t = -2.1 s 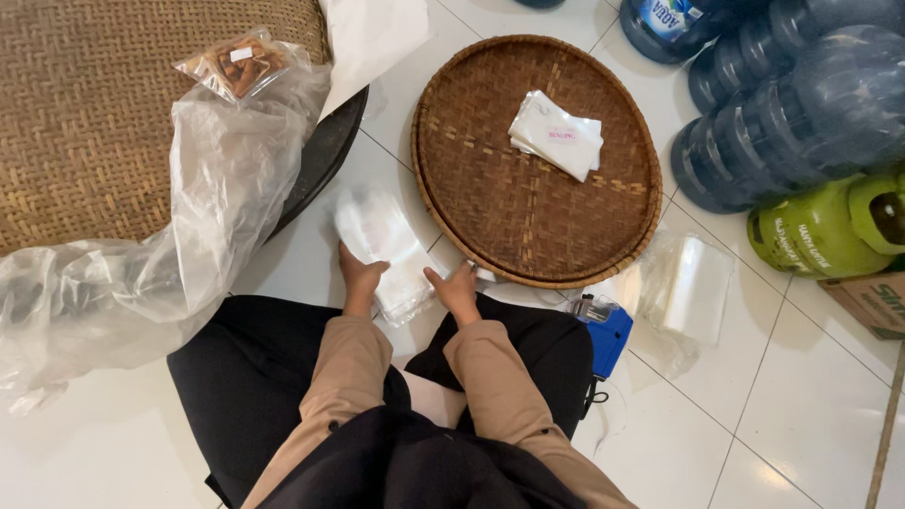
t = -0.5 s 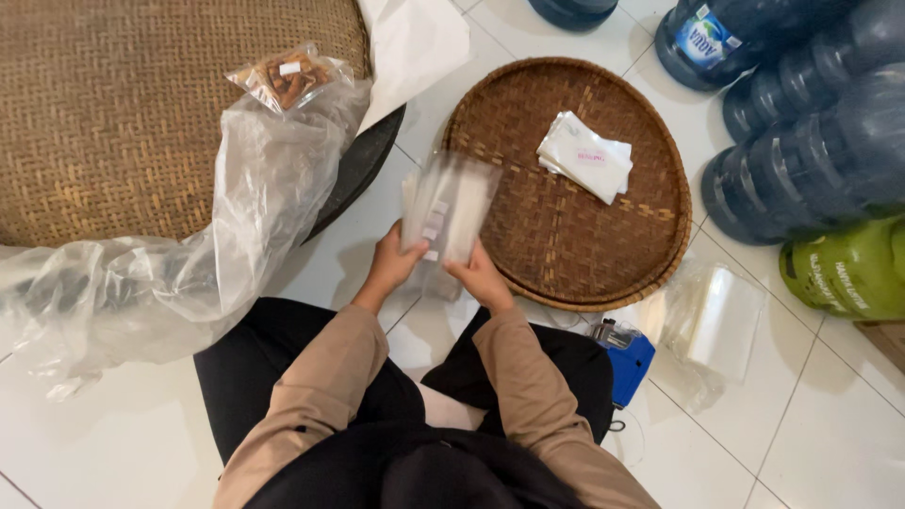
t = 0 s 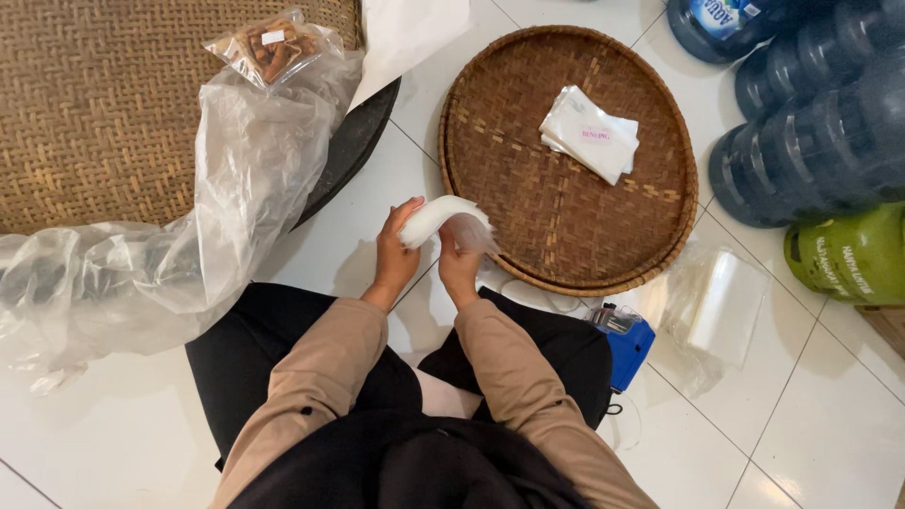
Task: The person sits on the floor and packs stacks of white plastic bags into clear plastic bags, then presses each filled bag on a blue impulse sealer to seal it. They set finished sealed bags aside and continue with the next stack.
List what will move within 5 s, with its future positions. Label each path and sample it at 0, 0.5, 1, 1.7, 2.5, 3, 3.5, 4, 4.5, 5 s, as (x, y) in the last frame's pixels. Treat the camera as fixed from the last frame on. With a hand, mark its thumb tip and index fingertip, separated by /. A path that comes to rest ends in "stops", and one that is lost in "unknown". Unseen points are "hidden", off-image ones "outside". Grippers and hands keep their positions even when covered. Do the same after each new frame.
stack of clear plastic bags: (447, 222) (436, 219) (438, 221) (434, 224) (449, 215) (441, 222) (433, 213) (428, 227) (416, 212) (390, 244)
left hand: (419, 230)/(421, 200) (428, 236)/(406, 202) (422, 237)/(401, 210) (419, 240)/(400, 219) (416, 241)/(408, 221) (422, 244)/(406, 224) (417, 239)/(402, 215) (405, 238)/(392, 214) (413, 245)/(390, 223) (390, 271)/(344, 241)
right hand: (445, 227)/(448, 218) (426, 231)/(441, 213) (429, 230)/(441, 213) (426, 239)/(448, 212) (397, 254)/(411, 183) (548, 219)/(540, 191) (440, 232)/(446, 215) (436, 231)/(432, 220) (428, 240)/(442, 203) (406, 285)/(427, 262)

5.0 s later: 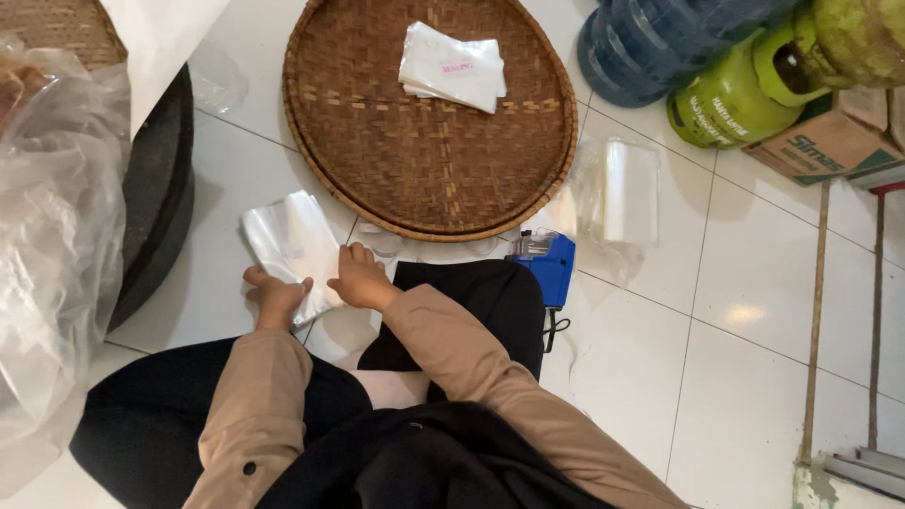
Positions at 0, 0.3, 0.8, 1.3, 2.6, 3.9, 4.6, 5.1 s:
round woven bamboo tray: (430, 106) (430, 106) (430, 106) (430, 106) (403, 64) (415, 109) stops
wrapped pack of white plastic bags: (556, 213) (553, 215) (555, 221) (555, 221) (654, 358) (404, 255) (454, 169) (469, 172)
empty crinkled clear plastic wrapper: (612, 221) (612, 221) (612, 221) (612, 221) (612, 221) (610, 219) (620, 176) (481, 268)
left hand: (313, 276)/(253, 265) (311, 285)/(248, 269) (364, 243)/(322, 220) (374, 262)/(353, 245) (387, 154)/(389, 156) (352, 238)/(374, 227) (432, 165)/(443, 173) (463, 250)/(469, 230)
right hand: (333, 285)/(346, 253) (546, 221)/(557, 218) (596, 250)/(611, 270) (559, 263)/(563, 261) (625, 379)/(620, 365) (636, 263)/(634, 262) (682, 262)/(697, 246) (488, 241)/(487, 226)

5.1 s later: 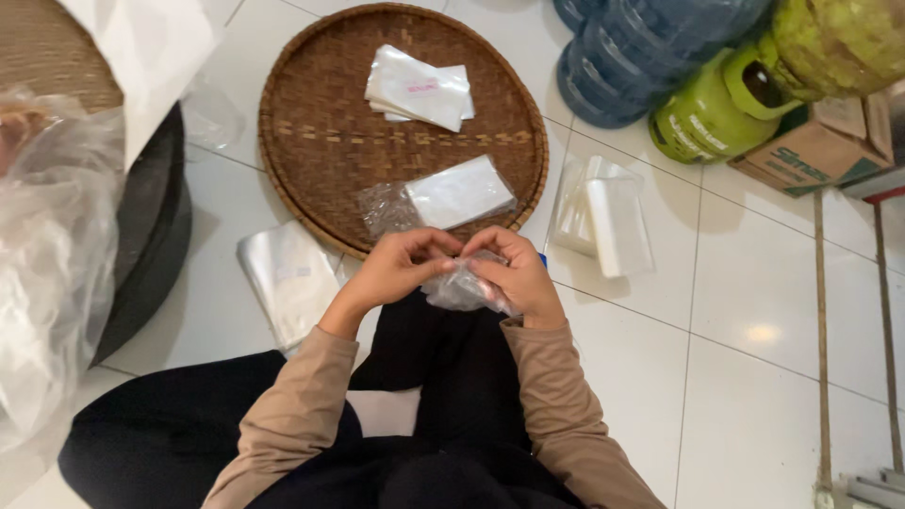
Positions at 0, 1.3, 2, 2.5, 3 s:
stack of clear plastic bags: (291, 280) (315, 277) (306, 278) (325, 288) (306, 280)
empty crinkled clear plastic wrapper: (464, 284) (335, 189) stops
left hand: (449, 268)/(456, 249) (301, 271)/(253, 286) (305, 290)/(269, 288) (260, 266)/(267, 277) (306, 295)/(275, 300)
right hand: (473, 259)/(472, 245) (343, 283)/(372, 263) (309, 278)/(325, 267) (332, 281)/(331, 260) (314, 283)/(339, 264)

